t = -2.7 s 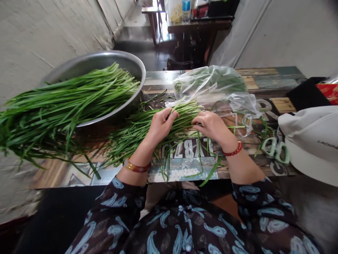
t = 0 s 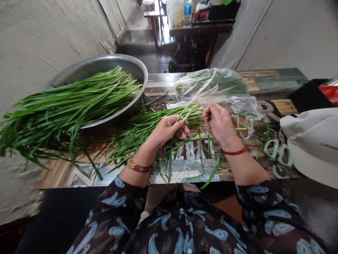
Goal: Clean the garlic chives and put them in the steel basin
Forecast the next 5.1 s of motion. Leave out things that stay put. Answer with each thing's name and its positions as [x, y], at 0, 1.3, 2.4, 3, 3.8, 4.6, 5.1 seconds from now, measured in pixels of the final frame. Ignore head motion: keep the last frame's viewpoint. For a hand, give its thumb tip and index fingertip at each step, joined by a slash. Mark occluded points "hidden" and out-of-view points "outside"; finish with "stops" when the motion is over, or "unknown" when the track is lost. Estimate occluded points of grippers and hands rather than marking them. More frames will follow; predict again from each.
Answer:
handful of garlic chives: [158, 133] [159, 135] [158, 138] [157, 133] [154, 131] [150, 131] [143, 159]
left hand: [190, 122]/[187, 127] [191, 123]/[185, 131] [192, 130]/[184, 136] [189, 129]/[188, 134] [182, 115]/[181, 119] [172, 109]/[174, 114] [165, 149]/[163, 152]
right hand: [206, 104]/[204, 114] [193, 117]/[193, 118] [198, 117]/[198, 121] [192, 122]/[192, 124] [211, 102]/[208, 111] [204, 141]/[202, 143] [238, 166]/[231, 157]

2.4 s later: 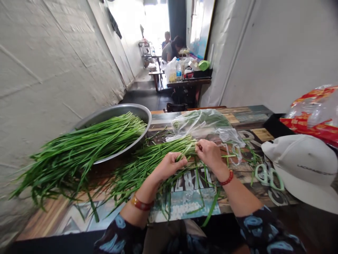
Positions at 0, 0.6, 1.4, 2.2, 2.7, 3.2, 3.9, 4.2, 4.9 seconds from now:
handful of garlic chives: [161, 168] [160, 164] [158, 162] [154, 162] [145, 192] [148, 199] [148, 194] [141, 182] [145, 182]
left hand: [189, 160]/[183, 166] [187, 158]/[187, 163] [180, 147]/[180, 151] [172, 143]/[174, 146] [167, 179]/[164, 184] [167, 184]/[169, 180] [164, 182]/[167, 172] [157, 172]/[160, 166] [161, 162]/[163, 162]
right hand: [195, 147]/[195, 151] [189, 152]/[189, 155] [202, 135]/[201, 143] [201, 170]/[200, 172] [237, 195]/[229, 185] [191, 168]/[189, 167] [199, 157]/[196, 157] [195, 154]/[194, 152] [193, 157]/[191, 159]

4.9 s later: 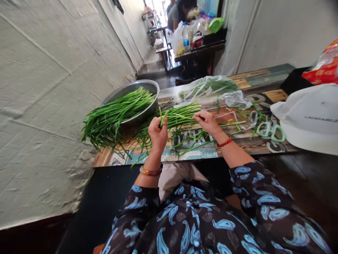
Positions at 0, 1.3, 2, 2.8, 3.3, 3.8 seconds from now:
handful of garlic chives: [155, 133] [163, 133] [166, 126] [168, 129] [165, 126] [169, 129]
left hand: [165, 118]/[168, 120] [174, 124]/[175, 125] [177, 112]/[179, 116] [186, 119]/[184, 124] [176, 112]/[179, 114] [188, 120]/[186, 124]
right hand: [194, 117]/[193, 119] [208, 107]/[206, 108] [202, 110]/[201, 111] [199, 109]/[197, 113] [202, 106]/[202, 112] [193, 116]/[193, 116]

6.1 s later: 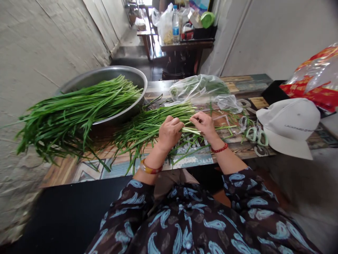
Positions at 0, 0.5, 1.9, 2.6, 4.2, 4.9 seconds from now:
handful of garlic chives: [165, 131] [163, 131] [162, 129] [111, 95] hidden [151, 205]
left hand: [182, 125]/[183, 129] [178, 126]/[181, 129] [176, 123]/[180, 121] [57, 63]/[78, 62] unknown
right hand: [191, 118]/[191, 122] [188, 122]/[188, 123] [193, 120]/[192, 120] [195, 117]/[193, 117] [182, 183]/[177, 183] [163, 177]/[158, 181]

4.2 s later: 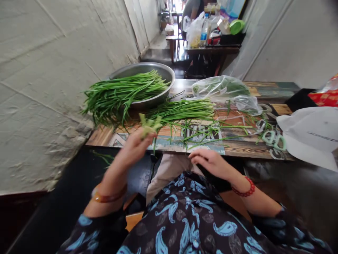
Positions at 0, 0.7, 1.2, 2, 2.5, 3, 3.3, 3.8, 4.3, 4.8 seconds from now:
handful of garlic chives: hidden [168, 168] [170, 160] [176, 143] [175, 141] [175, 137] [177, 140] [169, 139] [166, 135] [176, 138]
right hand: [194, 159]/[190, 160] [182, 147]/[176, 151] [189, 136]/[185, 127] [211, 115]/[210, 115] [217, 110]/[216, 110] [209, 122]/[207, 121] [199, 126]/[199, 125] [222, 116]/[217, 119] [208, 120]/[207, 121] [200, 124]/[199, 127]

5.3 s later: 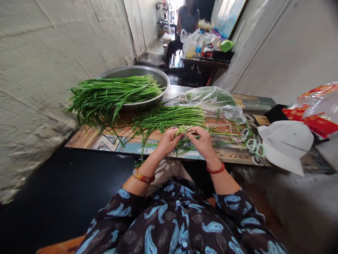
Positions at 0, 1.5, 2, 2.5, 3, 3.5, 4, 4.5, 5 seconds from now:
handful of garlic chives: [167, 143] [165, 142] [165, 141] [163, 141] [148, 134] [140, 113] [170, 118] [175, 117] [175, 116]
left hand: [183, 134]/[180, 140] [180, 134]/[176, 140] [180, 133]/[175, 140] [177, 134]/[176, 138] [161, 122]/[161, 127] [156, 106]/[155, 109] [184, 109]/[184, 113] [194, 116]/[192, 117] [194, 113]/[190, 118]
right hand: [187, 133]/[187, 133] [183, 127]/[182, 130] [186, 131]/[184, 130] [185, 129]/[182, 136] [177, 144]/[172, 139] [202, 120]/[199, 120] [201, 114]/[200, 115] [199, 104]/[198, 113] [194, 110]/[192, 112]

